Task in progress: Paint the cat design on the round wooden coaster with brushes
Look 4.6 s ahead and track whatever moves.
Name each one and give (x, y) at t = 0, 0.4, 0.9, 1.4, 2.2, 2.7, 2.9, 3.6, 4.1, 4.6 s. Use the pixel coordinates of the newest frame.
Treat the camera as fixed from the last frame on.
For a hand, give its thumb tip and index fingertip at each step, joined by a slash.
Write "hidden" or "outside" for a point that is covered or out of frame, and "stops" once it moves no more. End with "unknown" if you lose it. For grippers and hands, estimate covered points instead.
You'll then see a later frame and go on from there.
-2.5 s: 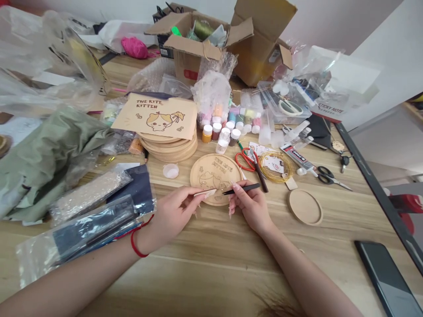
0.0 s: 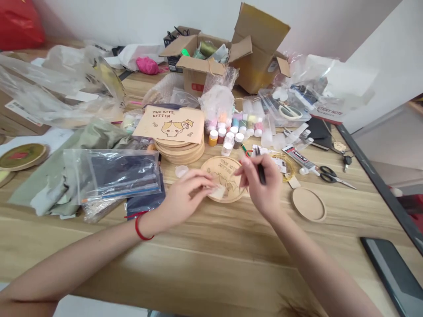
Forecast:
small square wooden piece: (217, 191) (222, 179) (227, 182) (227, 181) (225, 176) (226, 181) (223, 182) (222, 208) (218, 191) (217, 192)
black tweezers: (260, 167) (243, 196) (245, 194) (263, 168) (262, 180) (259, 179) (257, 181) (242, 180) (245, 181) (245, 182)
left hand: (211, 191)/(217, 190) (217, 177)/(218, 172) (227, 173)/(228, 170) (231, 168)/(235, 168) (231, 183)/(229, 164) (231, 177)/(228, 179) (230, 174)/(229, 176) (222, 211)/(224, 201) (208, 203)/(219, 200) (208, 207)/(219, 200)
right hand: (240, 164)/(242, 169) (227, 203)/(230, 201) (229, 203)/(235, 199) (282, 164)/(257, 164) (256, 175)/(251, 174) (257, 173)/(249, 178) (253, 178)/(249, 182) (234, 180)/(238, 182) (238, 182)/(243, 183) (237, 184)/(241, 185)

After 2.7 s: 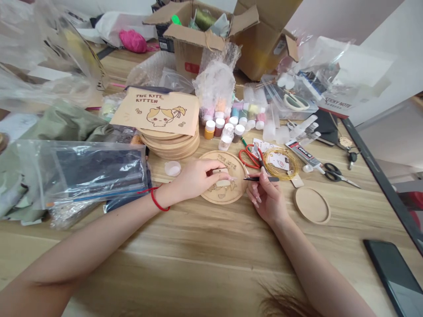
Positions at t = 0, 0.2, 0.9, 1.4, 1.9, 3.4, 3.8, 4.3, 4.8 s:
small square wooden piece: (223, 180) (220, 182) (218, 211) (214, 192) stops
black tweezers: (262, 179) (259, 181) (242, 180) (246, 181) (245, 183) (231, 185) (237, 179) (235, 183) (228, 182)
left hand: (229, 176)/(226, 178) (228, 173)/(227, 175) (218, 215)/(221, 204) (202, 207)/(214, 204) (202, 211)/(215, 203) stops
right hand: (260, 173)/(250, 177) (255, 178)/(250, 182) (232, 181)/(237, 182) (238, 182)/(242, 184) (236, 185)/(240, 186) (227, 190)/(227, 193) (230, 185)/(234, 184) (228, 190)/(233, 188) (225, 187)/(226, 191)

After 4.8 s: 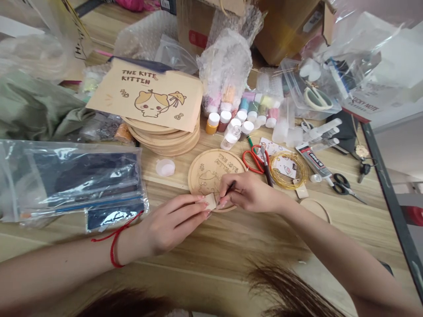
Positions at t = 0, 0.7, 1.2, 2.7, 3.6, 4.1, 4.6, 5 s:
black tweezers: (228, 191) (234, 190) (234, 190) (236, 196) (240, 203) (240, 204) (238, 209) (246, 205)
right hand: (224, 197)/(224, 203) (226, 199)/(232, 196) (226, 196)/(232, 196) (228, 201)/(228, 204) (229, 203)/(231, 205) (229, 203)/(231, 207) (229, 205)/(230, 209) (235, 203)/(241, 205)

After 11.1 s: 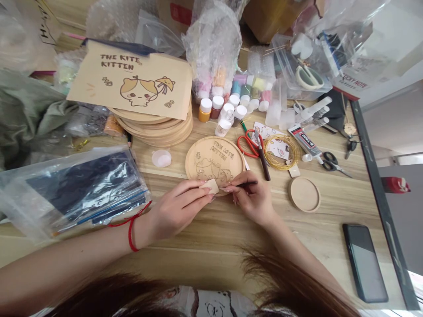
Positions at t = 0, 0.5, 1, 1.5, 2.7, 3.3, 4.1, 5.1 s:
small square wooden piece: (211, 187) (212, 186) (212, 186) (213, 186) (213, 185) (202, 176) (220, 234) (240, 197)
black tweezers: (239, 185) (238, 181) (236, 182) (233, 183) (227, 176) (257, 192) (255, 171) (261, 176)
round wooden coaster with cat outline: (214, 166) (214, 166) (214, 166) (214, 166) (214, 166) (214, 166) (214, 174) (210, 172)
left hand: (204, 204)/(216, 200) (205, 205)/(217, 200) (206, 203)/(217, 200) (206, 203)/(216, 199) (205, 203)/(216, 199) (197, 192)/(205, 188) (215, 232)/(217, 237) (231, 228)/(241, 217)
right hand: (228, 186)/(232, 189) (230, 185)/(235, 183) (227, 186)/(230, 185) (229, 185)/(229, 189) (228, 182)/(226, 186) (252, 186)/(254, 189) (253, 164)/(254, 172) (257, 170)/(256, 175)

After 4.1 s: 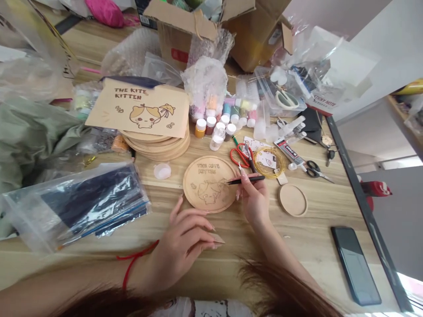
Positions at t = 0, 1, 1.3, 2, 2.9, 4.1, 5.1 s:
small square wooden piece: (217, 239) (233, 204) (233, 206) (228, 199) stops
black tweezers: (246, 180) (251, 184) (257, 186) (248, 195) stops
left hand: (212, 237)/(214, 241) (226, 232)/(235, 222) (224, 226)/(233, 219) (219, 222)/(229, 212) (220, 219)/(229, 209) (220, 218)/(229, 209) (221, 215)/(228, 209)
right hand: (243, 173)/(245, 181) (247, 179)/(248, 184) (248, 182)/(254, 184) (238, 191)/(239, 194) stops

